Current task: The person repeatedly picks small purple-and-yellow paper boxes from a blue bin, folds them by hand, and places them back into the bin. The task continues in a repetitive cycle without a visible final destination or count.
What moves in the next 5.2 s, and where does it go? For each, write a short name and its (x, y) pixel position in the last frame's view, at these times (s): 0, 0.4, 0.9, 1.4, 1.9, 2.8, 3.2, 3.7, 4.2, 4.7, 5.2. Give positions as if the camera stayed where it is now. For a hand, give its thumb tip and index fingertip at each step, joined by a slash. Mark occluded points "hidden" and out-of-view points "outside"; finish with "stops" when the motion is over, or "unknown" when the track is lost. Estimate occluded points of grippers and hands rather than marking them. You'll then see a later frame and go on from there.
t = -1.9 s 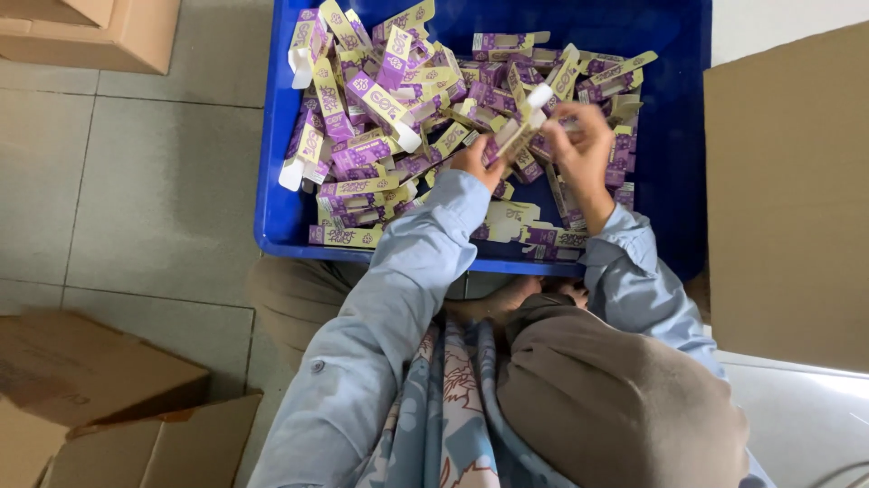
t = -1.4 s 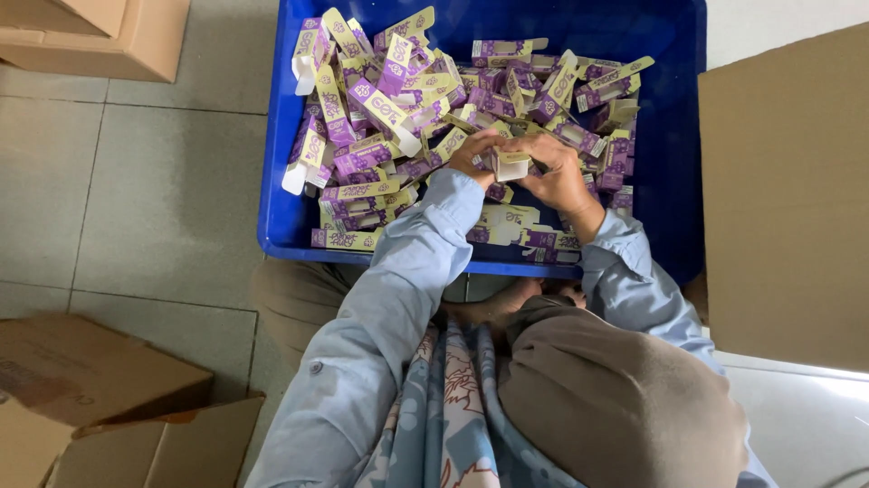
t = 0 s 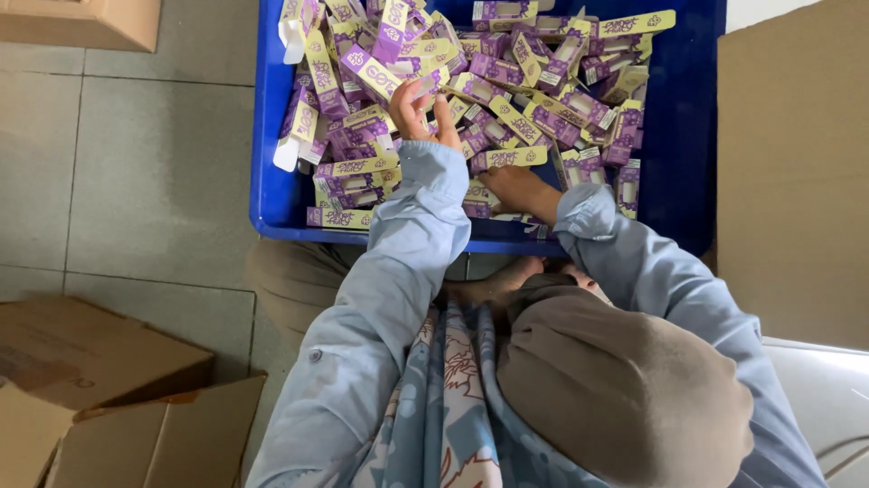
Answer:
purple-and-yellow paper box: hidden (499, 214) (477, 132) (477, 112) (477, 113) (514, 149) (516, 157) (521, 150) (507, 137) (507, 141) (509, 148)
left hand: (443, 100)/(420, 81) (442, 102)/(423, 84) (503, 121)/(505, 105) (497, 119)/(482, 135) (502, 130)/(481, 110) (515, 141)/(496, 95) (510, 142)/(499, 105) (514, 145)/(498, 111) (525, 159)/(505, 101) (525, 155)/(502, 110) (523, 170)/(500, 127)
right hand: (497, 211)/(485, 180) (491, 197)/(489, 190) (494, 153)/(492, 148) (483, 149)/(493, 120) (499, 152)/(504, 115) (517, 132)/(508, 109) (513, 128)/(512, 117) (523, 129)/(513, 116) (500, 136)/(515, 99) (499, 148)/(513, 109) (509, 145)/(528, 136)

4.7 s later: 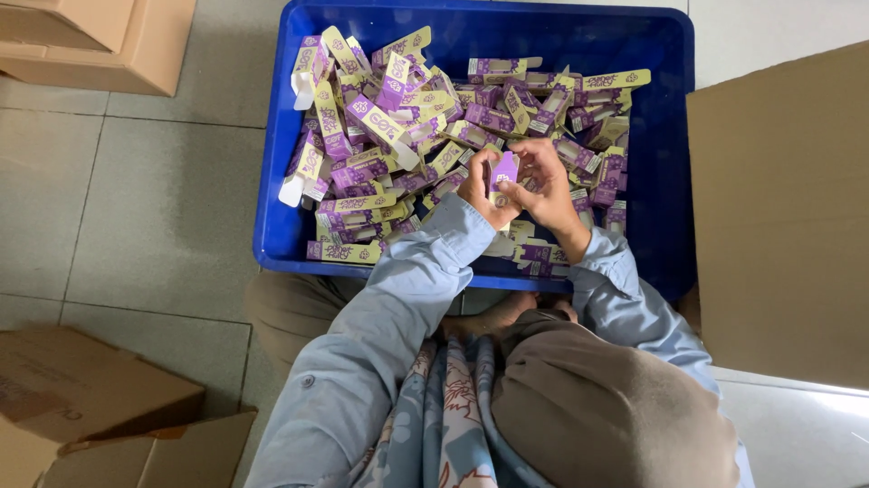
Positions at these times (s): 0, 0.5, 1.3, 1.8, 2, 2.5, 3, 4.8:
purple-and-yellow paper box: (504, 178) (505, 184) (502, 187) (502, 190) (504, 188) (498, 190) (497, 201) (480, 179)
left hand: (520, 191)/(499, 149) (518, 204)/(498, 165) (519, 185)/(507, 184) (521, 189)/(503, 181) (522, 192)/(507, 188) (521, 190)/(497, 186) (521, 194)/(508, 183) (454, 155)/(472, 157)
right hand: (496, 183)/(509, 149) (505, 181)/(523, 173) (512, 182)/(518, 174) (513, 191)/(508, 180) (516, 180)/(518, 182) (511, 192)/(505, 180) (508, 195)/(508, 194) unknown

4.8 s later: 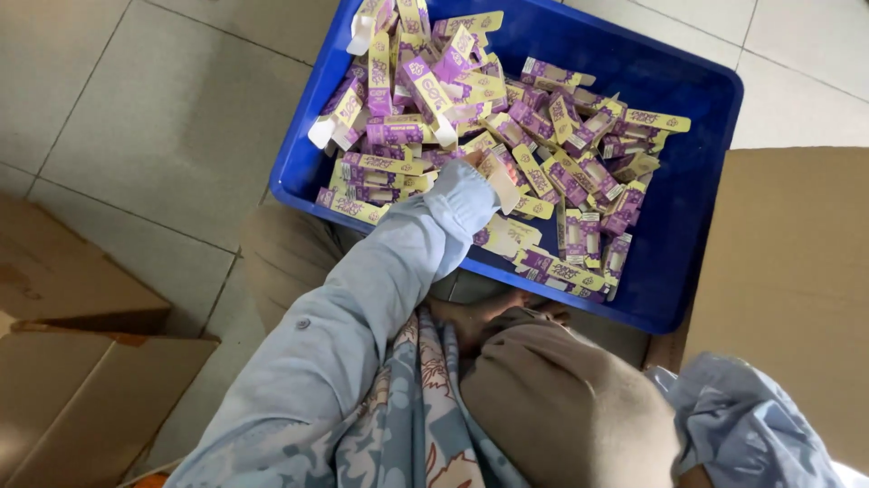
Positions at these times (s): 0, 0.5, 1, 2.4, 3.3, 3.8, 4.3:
purple-and-yellow paper box: (501, 176) (501, 175) (512, 180) (525, 193) (528, 193) (515, 185) (520, 185)
left hand: (482, 146)/(499, 153) (480, 146)/(495, 157) (506, 150)/(514, 161) (509, 155)/(515, 163) (526, 166)/(519, 160) (502, 177)/(502, 157) (510, 165)/(511, 163)

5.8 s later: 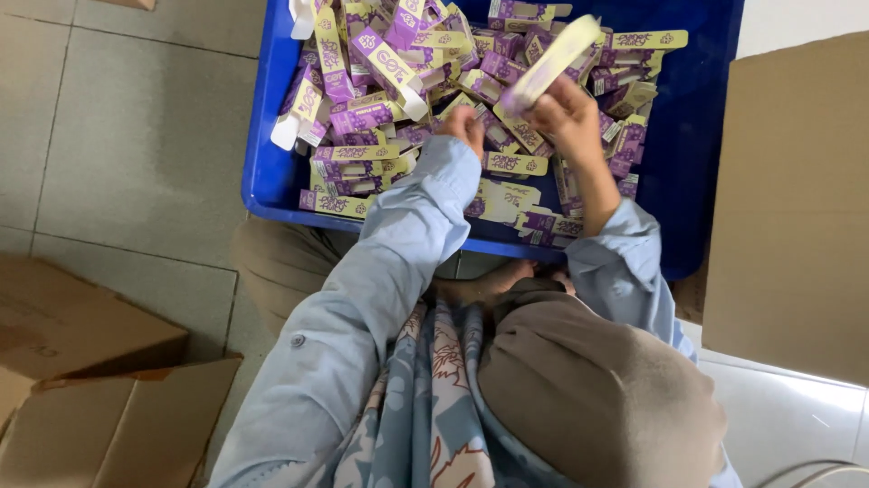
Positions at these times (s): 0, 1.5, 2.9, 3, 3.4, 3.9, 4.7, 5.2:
purple-and-yellow paper box: (546, 70) (578, 25) stops
purple-and-yellow paper box: (500, 202) (498, 132) (503, 145) (507, 145) (518, 129) stops
left hand: (477, 125)/(473, 115) (488, 118)/(495, 132) (512, 126)/(510, 109) (518, 129)/(512, 119) (521, 130)/(506, 86) (529, 138)/(517, 102) (525, 143)/(512, 107) (529, 148)/(511, 110)
right hand: (543, 103)/(540, 72) (524, 110)/(506, 133) (510, 115)/(513, 87) (517, 114)/(519, 86) (522, 112)/(528, 92) (524, 117)/(519, 109) (525, 130)/(531, 106) (521, 134)/(535, 116)

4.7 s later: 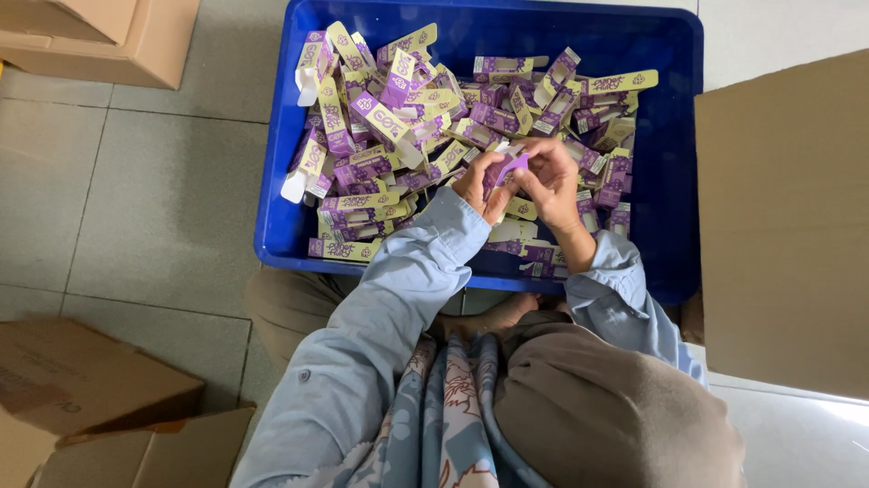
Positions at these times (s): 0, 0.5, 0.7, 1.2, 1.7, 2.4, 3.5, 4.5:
purple-and-yellow paper box: (505, 172) (506, 173) (505, 176) (511, 187) (504, 183) (503, 186) (503, 195) (508, 206)
left hand: (513, 183)/(498, 154) (517, 188)/(497, 156) (518, 190)/(496, 157) (520, 192)/(513, 163) (511, 194)/(504, 172) (512, 203)/(506, 187) (512, 211)/(507, 196) (514, 216)/(517, 208)
right hand: (512, 172)/(515, 151) (509, 176)/(520, 160) (509, 177)/(525, 166) (508, 183)/(522, 170) (519, 175)/(524, 163) (517, 189)/(529, 183) (515, 194)/(530, 188) (519, 205)/(519, 204)

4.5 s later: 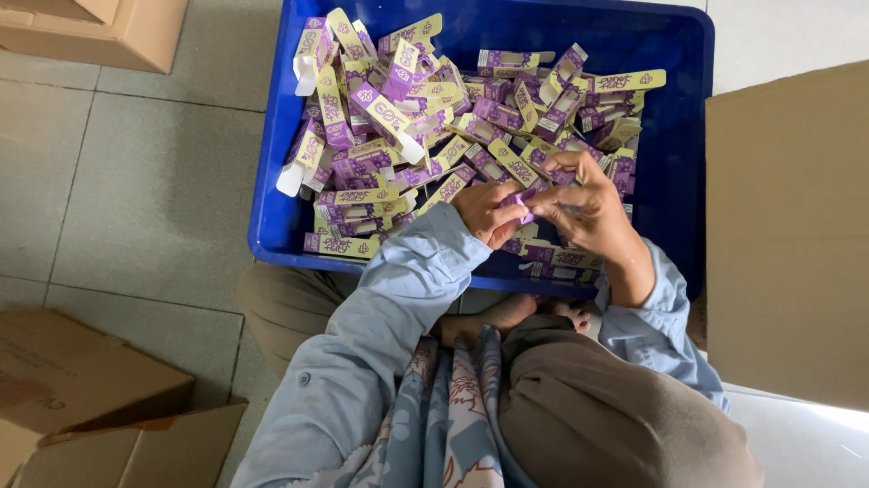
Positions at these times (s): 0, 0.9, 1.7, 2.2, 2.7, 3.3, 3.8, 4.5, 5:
purple-and-yellow paper box: (519, 206) (479, 179) (477, 162) (512, 153) (532, 162) (548, 172) (551, 171) (537, 169) (536, 156)
left hand: (524, 216)/(527, 208) (466, 149)/(473, 152) (442, 141)/(452, 152) (509, 172)/(489, 160) (525, 189)/(519, 180) (536, 195)/(537, 188) (528, 192)/(532, 182) (530, 188)/(526, 174) (520, 170)/(512, 160)
right hand: (531, 206)/(530, 205) (530, 170)/(526, 165) (522, 191)/(518, 178) (549, 160)/(539, 159) (567, 167)/(545, 161) (563, 164)/(575, 197) (559, 165)/(571, 202) (560, 166)/(563, 203) (556, 165)/(528, 165)

